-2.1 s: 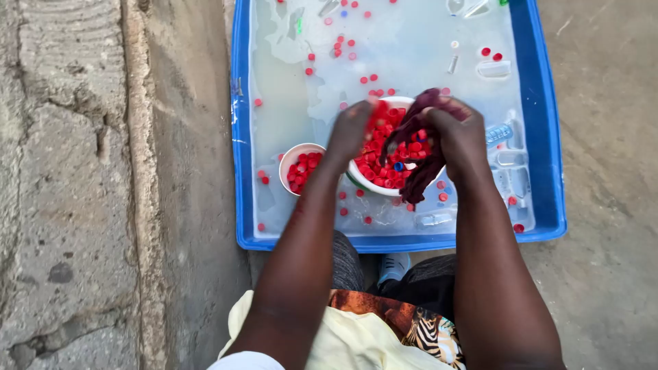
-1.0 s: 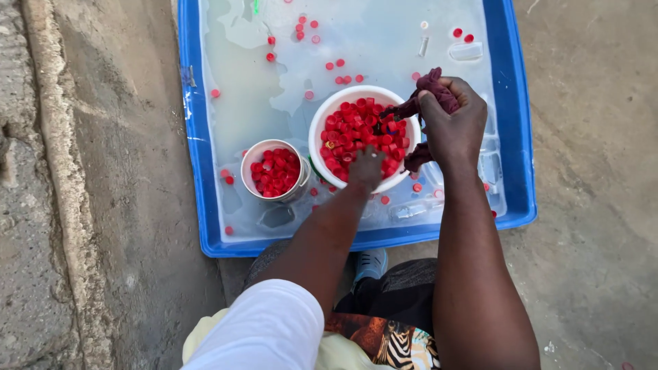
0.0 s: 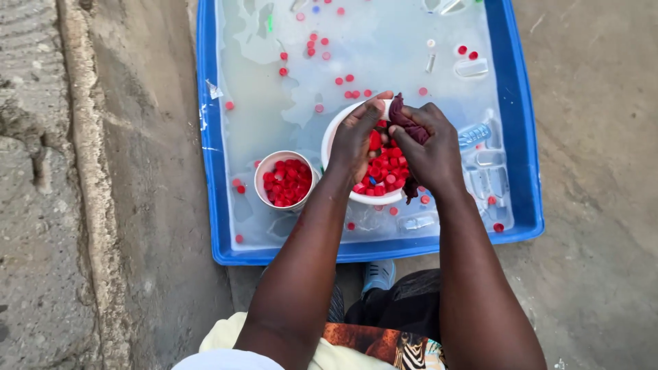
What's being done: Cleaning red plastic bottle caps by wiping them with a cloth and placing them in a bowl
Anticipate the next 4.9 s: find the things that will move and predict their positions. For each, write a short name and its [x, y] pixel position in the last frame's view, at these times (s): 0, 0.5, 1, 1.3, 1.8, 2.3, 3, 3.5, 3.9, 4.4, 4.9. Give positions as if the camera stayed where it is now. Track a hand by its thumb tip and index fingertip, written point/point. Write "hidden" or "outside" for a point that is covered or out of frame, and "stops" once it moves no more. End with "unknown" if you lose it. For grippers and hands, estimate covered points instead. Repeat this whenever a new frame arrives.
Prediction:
maroon cloth: [408, 123] [417, 122] [426, 120] [414, 149] [397, 138] [409, 138] [408, 146] [398, 140] [383, 127] [424, 116] [421, 120]
handful of red and white bottle caps: [378, 123] [384, 126] [380, 116] [396, 114] [380, 107] [382, 117] [402, 108] [369, 114] [368, 110] [386, 119] [387, 130]
left hand: [380, 103]/[387, 93] [382, 103]/[396, 105] [362, 86]/[394, 94] [407, 112]/[407, 89] [385, 98]/[390, 85] [381, 101]/[391, 89] [406, 104]/[415, 87] [371, 90]/[383, 82] [359, 85]/[377, 83] [392, 104]/[403, 90] [397, 106]/[402, 109]
right hand: [392, 127]/[398, 110] [392, 127]/[398, 126] [410, 113]/[412, 102] [409, 119]/[407, 111] [379, 129]/[383, 113] [386, 123]/[392, 116] [418, 111]/[413, 120] [379, 125]/[383, 110] [369, 141]/[376, 116] [407, 114]/[412, 108] [409, 116]/[410, 112]

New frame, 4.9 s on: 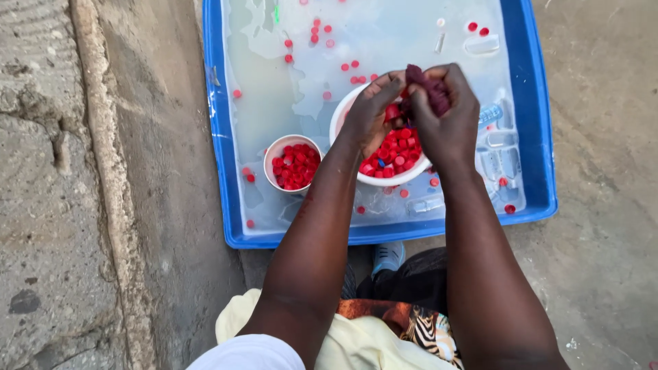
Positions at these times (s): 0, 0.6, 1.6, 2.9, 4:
maroon cloth: [430, 92] [411, 99] [416, 124] [391, 117] [399, 123]
handful of red and white bottle caps: [395, 105] [384, 103] [396, 83] [363, 74] [355, 78]
left hand: [405, 80]/[410, 83] [389, 69]/[391, 72] [406, 82]/[406, 65] [340, 53]/[368, 46] [326, 53]/[363, 47]
right hand: [417, 89]/[419, 85] [400, 100]/[399, 87] [413, 92]/[410, 80] [367, 115]/[368, 96] [389, 99]/[388, 92]

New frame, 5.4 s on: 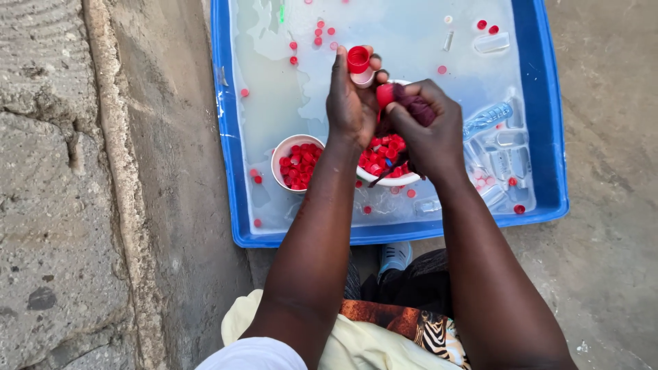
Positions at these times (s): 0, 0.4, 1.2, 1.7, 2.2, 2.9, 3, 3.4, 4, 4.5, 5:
maroon cloth: [413, 109] [450, 102] [455, 106] [440, 107] [438, 106] [436, 108] [437, 108] [435, 114] [433, 98] [432, 107] [453, 101]
handful of red and white bottle caps: [366, 72] [405, 90] [405, 88] [403, 85] [403, 83] [399, 80] [399, 80] [404, 83] [397, 80] [401, 97] [399, 85]
left hand: [339, 50]/[370, 52] [397, 65]/[425, 70] [402, 86]/[413, 69] [406, 86]/[412, 62] [409, 84]/[416, 62] [405, 83]/[410, 58] [406, 84]/[412, 60] [405, 80]/[413, 62] [408, 88]/[410, 64] [410, 76]/[417, 78] [395, 71]/[411, 72]
right hand: [391, 105]/[395, 101] [429, 98]/[429, 92] [429, 88]/[440, 101] [426, 104]/[419, 78] [428, 106]/[420, 75] [424, 105]/[414, 69] [425, 106]/[415, 72] [424, 88]/[423, 84] [432, 103]/[422, 75] [402, 106]/[407, 90] [437, 92]/[442, 80]

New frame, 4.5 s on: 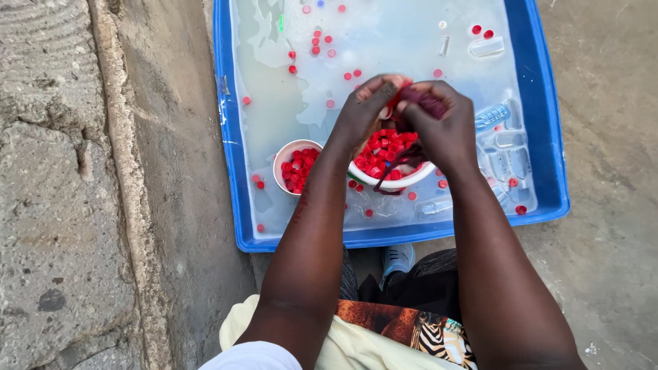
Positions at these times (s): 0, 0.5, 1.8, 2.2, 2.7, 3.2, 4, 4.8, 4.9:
maroon cloth: [424, 107] [444, 101] [426, 106] [417, 121] [425, 111] [419, 120] [428, 108] stops
handful of red and white bottle caps: [394, 99] [392, 87] [392, 80] [396, 86] [402, 82] [398, 74] [400, 79] [405, 85] [407, 89]
left hand: [402, 79]/[409, 80] [387, 74]/[403, 75] [401, 84]/[409, 62] [408, 89]/[416, 68] [400, 77]/[413, 62] [408, 83]/[414, 50] [410, 79]/[418, 61] [400, 83]/[413, 74] [404, 87]/[418, 76]
right hand: [395, 107]/[399, 91] [428, 92]/[432, 81] [406, 98]/[403, 84] [412, 91]/[414, 92] [423, 88]/[427, 87] [422, 91]/[431, 87] [418, 93]/[415, 86] [409, 94]/[421, 94] [413, 97]/[425, 97]

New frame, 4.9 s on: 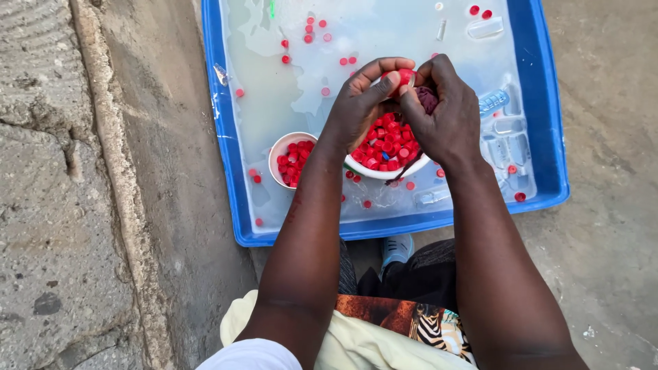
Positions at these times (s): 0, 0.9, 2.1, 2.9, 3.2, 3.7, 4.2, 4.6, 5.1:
maroon cloth: [425, 101] [418, 105] [439, 83] [442, 83] [450, 84] [430, 83] [435, 80] [418, 111] [404, 113]
handful of red and white bottle caps: [399, 80] [384, 75] [299, 158] stops
handful of red bottle caps: hidden hidden hidden [378, 126] [373, 108] [374, 111] [374, 113] [392, 95] [377, 89]
left hand: [397, 77]/[412, 65] [395, 83]/[401, 55] [356, 120]/[359, 104] [369, 139]/[388, 126] [371, 99]/[376, 92] [376, 159]/[373, 147] [378, 110]/[379, 102] [398, 90]/[396, 80] [390, 88]/[390, 65]
right hand: [407, 88]/[419, 87] [411, 80]/[409, 70] [434, 67]/[430, 61] [441, 64]/[439, 59] [447, 71]/[442, 67] [422, 72]/[420, 68] [429, 72]/[423, 72] [402, 89]/[402, 84] [393, 79]/[391, 82]

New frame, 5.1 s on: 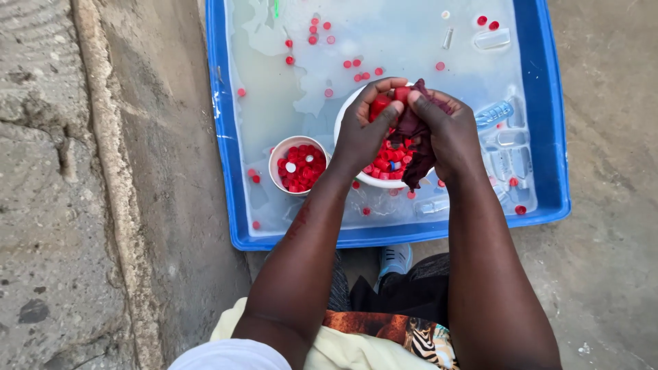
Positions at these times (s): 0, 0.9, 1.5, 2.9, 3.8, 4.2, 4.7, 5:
maroon cloth: [415, 128] [421, 111] [428, 114] [430, 115] [437, 107] [434, 134] [446, 131] [432, 125]
handful of red bottle caps: [389, 103] [392, 101] [394, 94] [413, 85] [406, 97] [402, 98] [425, 102] [413, 90]
left hand: [402, 102]/[404, 79] [408, 90]/[409, 87] [416, 91]/[418, 67] [420, 81]/[428, 64] [374, 72]/[424, 80] [378, 72]/[411, 87] [426, 102]/[440, 87] [421, 96]/[428, 65]
right hand: [406, 94]/[404, 96] [399, 118]/[394, 103] [441, 89]/[436, 95] [422, 94]/[421, 86] [398, 106]/[423, 98] [437, 98]/[428, 107] [446, 92]/[444, 99] [431, 101]/[423, 84]

